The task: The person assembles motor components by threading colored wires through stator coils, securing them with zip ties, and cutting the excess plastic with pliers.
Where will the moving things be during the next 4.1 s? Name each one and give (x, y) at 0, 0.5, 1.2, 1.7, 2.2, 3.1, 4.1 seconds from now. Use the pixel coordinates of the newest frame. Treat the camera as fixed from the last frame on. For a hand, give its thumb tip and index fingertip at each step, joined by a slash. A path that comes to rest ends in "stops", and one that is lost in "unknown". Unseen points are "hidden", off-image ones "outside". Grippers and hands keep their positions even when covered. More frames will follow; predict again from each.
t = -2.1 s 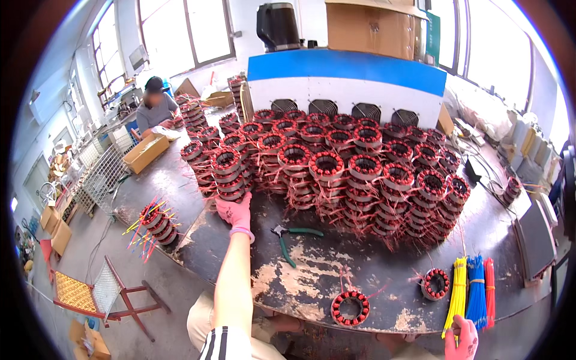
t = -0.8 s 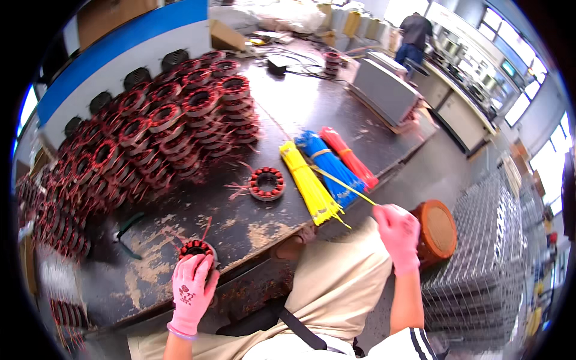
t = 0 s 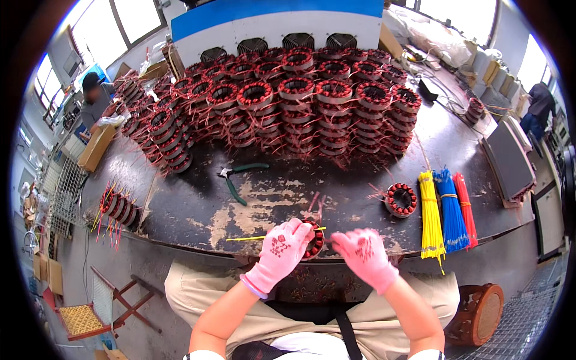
yellow wire: (273, 237) (286, 237) (286, 240) stops
left hand: (310, 237)/(310, 228) (313, 233)/(319, 222) (319, 241)/(322, 233) (329, 246)/(329, 238) (331, 247)/(330, 241) stops
right hand: (334, 247)/(337, 240) (331, 227)/(330, 229) (341, 245)/(340, 237) (340, 238)/(339, 233) (342, 252)/(343, 230) (344, 255)/(343, 241) (342, 246)/(344, 244)

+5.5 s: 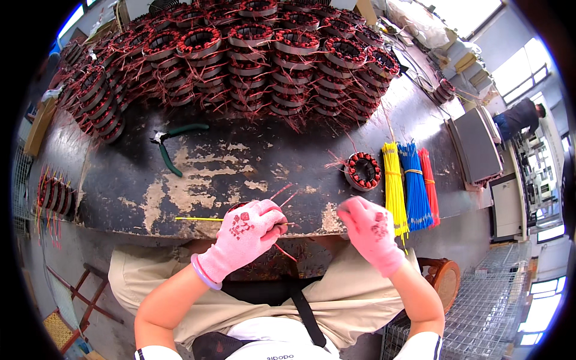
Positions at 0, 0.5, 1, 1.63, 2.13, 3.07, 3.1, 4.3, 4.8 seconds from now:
left hand: (277, 229)/(281, 223) (277, 229)/(278, 221) (279, 228)/(279, 222) (278, 229)/(278, 224) (276, 229)/(279, 222) (251, 220)/(260, 209) (245, 218)/(256, 207) (258, 208)/(259, 193) (261, 208)/(261, 193)
right hand: (336, 214)/(341, 215) (301, 228)/(293, 218) (300, 229)/(295, 219) (291, 229)/(291, 215) (294, 229)/(293, 222) (294, 233)/(275, 221) (294, 232)/(274, 221) (420, 215)/(425, 216) (430, 215)/(433, 214)

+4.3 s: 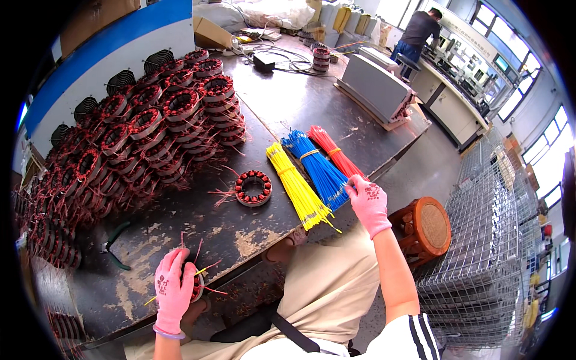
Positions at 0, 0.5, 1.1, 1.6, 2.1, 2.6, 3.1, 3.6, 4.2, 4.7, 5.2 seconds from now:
blue wire: (322, 166) (326, 163) (163, 288) (184, 282) (175, 285) (177, 287) (182, 286) stops
left hand: (189, 266)/(185, 254) (192, 265)/(187, 253) (182, 281)/(176, 270) (194, 262)/(188, 250) (205, 269)/(201, 261) (210, 269)/(203, 263) (217, 272)/(210, 263) (216, 271)/(212, 264) stops
right hand: (345, 188)/(351, 186) (353, 182)/(357, 179) (219, 251)/(217, 241) (205, 261)/(206, 257) (216, 259)/(210, 253) (214, 258)/(208, 253) (216, 258)/(214, 255) (230, 266)/(214, 255) (222, 267)/(221, 258) (227, 266)/(228, 270) (224, 266)/(226, 269)

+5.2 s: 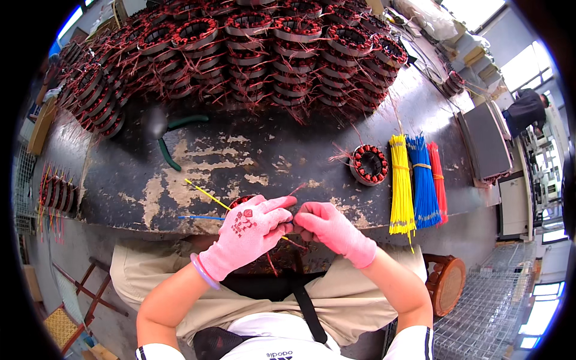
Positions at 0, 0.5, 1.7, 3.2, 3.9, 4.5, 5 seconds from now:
stator ring with red coils: (248, 214) (249, 215) (246, 215) (258, 220) (250, 220) (250, 219) (301, 232)
blue wire: (234, 220) (235, 219) (232, 220) (231, 231) (227, 223) (239, 209) (227, 218)
red wire: hidden hidden hidden hidden hidden (433, 186) (321, 212)
left hand: (285, 229)/(286, 220) (287, 232)/(287, 222) (286, 231)/(286, 221) (261, 206)/(272, 190) (250, 204)/(260, 186) (253, 194)/(259, 179) (353, 274)/(373, 270)
right hand: (296, 223)/(294, 226) (302, 227)/(301, 235) (299, 232)/(295, 233) (296, 220)/(283, 208) (349, 209)/(355, 196) (435, 221)/(425, 227) (370, 305)/(379, 310)

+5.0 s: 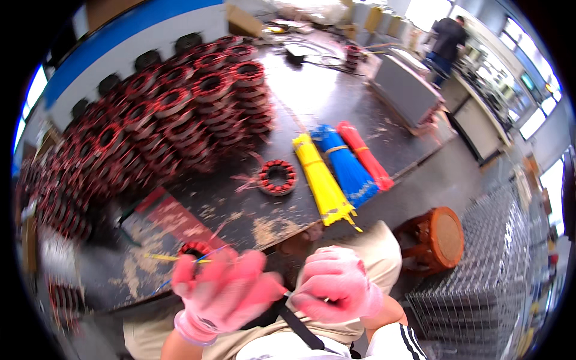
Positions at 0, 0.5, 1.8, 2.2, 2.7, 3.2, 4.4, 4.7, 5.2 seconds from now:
red wire: (205, 238) (187, 262) (188, 261) (189, 260) (188, 260) (190, 260) (191, 261) (191, 259) (181, 262)
left hand: (266, 277)/(268, 268) (201, 244)/(201, 226) (225, 255)/(220, 248) (228, 256)/(222, 249) (229, 257)/(224, 253) (229, 257)/(225, 252) (230, 259)/(226, 256) (229, 258)/(227, 251) (221, 258)/(217, 256)
right hand: (292, 299)/(306, 301) (220, 242)/(221, 239) (231, 239)/(231, 232) (237, 256)/(238, 255) (229, 243)/(234, 245) (236, 253)/(237, 256) (244, 255)/(242, 247) (236, 249)/(241, 256) (243, 252)/(226, 233)

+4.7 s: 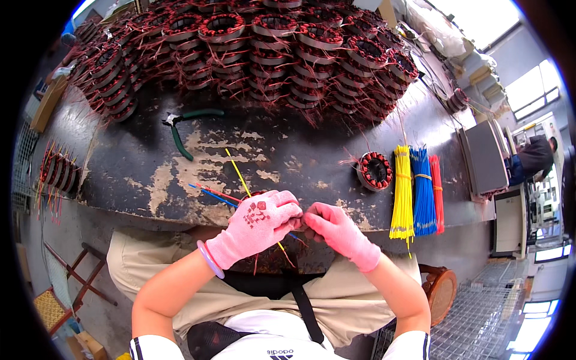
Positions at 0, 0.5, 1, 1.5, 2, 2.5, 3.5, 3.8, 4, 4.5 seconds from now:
stator ring with red coils: (258, 210) (251, 209) (250, 209) (250, 211) (250, 212) (249, 213) (265, 203) (216, 185) (214, 184) (211, 185)
yellow wire: (251, 197) (251, 197) (251, 197) (251, 197) (251, 197) (238, 207) (245, 198) (182, 181) (192, 179) (194, 176)
blue wire: (238, 208) (238, 208) (238, 208) (238, 208) (238, 208) (233, 214) (204, 195) (196, 191) (190, 182) (194, 180)
red wire: (247, 203) (235, 202) (236, 204) (234, 203) (234, 202) (227, 204) (210, 183) (206, 178) (198, 179) (199, 181)
green-handled cutting pliers: (184, 126) (184, 126) (184, 126) (184, 126) (184, 126) (184, 126) (213, 105) (296, 181) (297, 213) (277, 211)
left hand: (292, 223)/(296, 215) (283, 219)/(281, 215) (281, 222)/(283, 215) (283, 223)/(282, 217) (281, 219)/(281, 211) (245, 244)/(264, 195) (281, 226)/(282, 183) (227, 213)/(220, 166) (217, 213)/(221, 164) (212, 216)/(220, 167)
right hand: (304, 218)/(301, 226) (307, 224)/(307, 198) (301, 226)/(302, 218) (298, 220)/(300, 219) (297, 223)/(287, 211) (299, 212)/(286, 205) (223, 103)/(225, 115) (318, 172)/(290, 185) (303, 210)/(287, 218) (281, 204)/(269, 222)

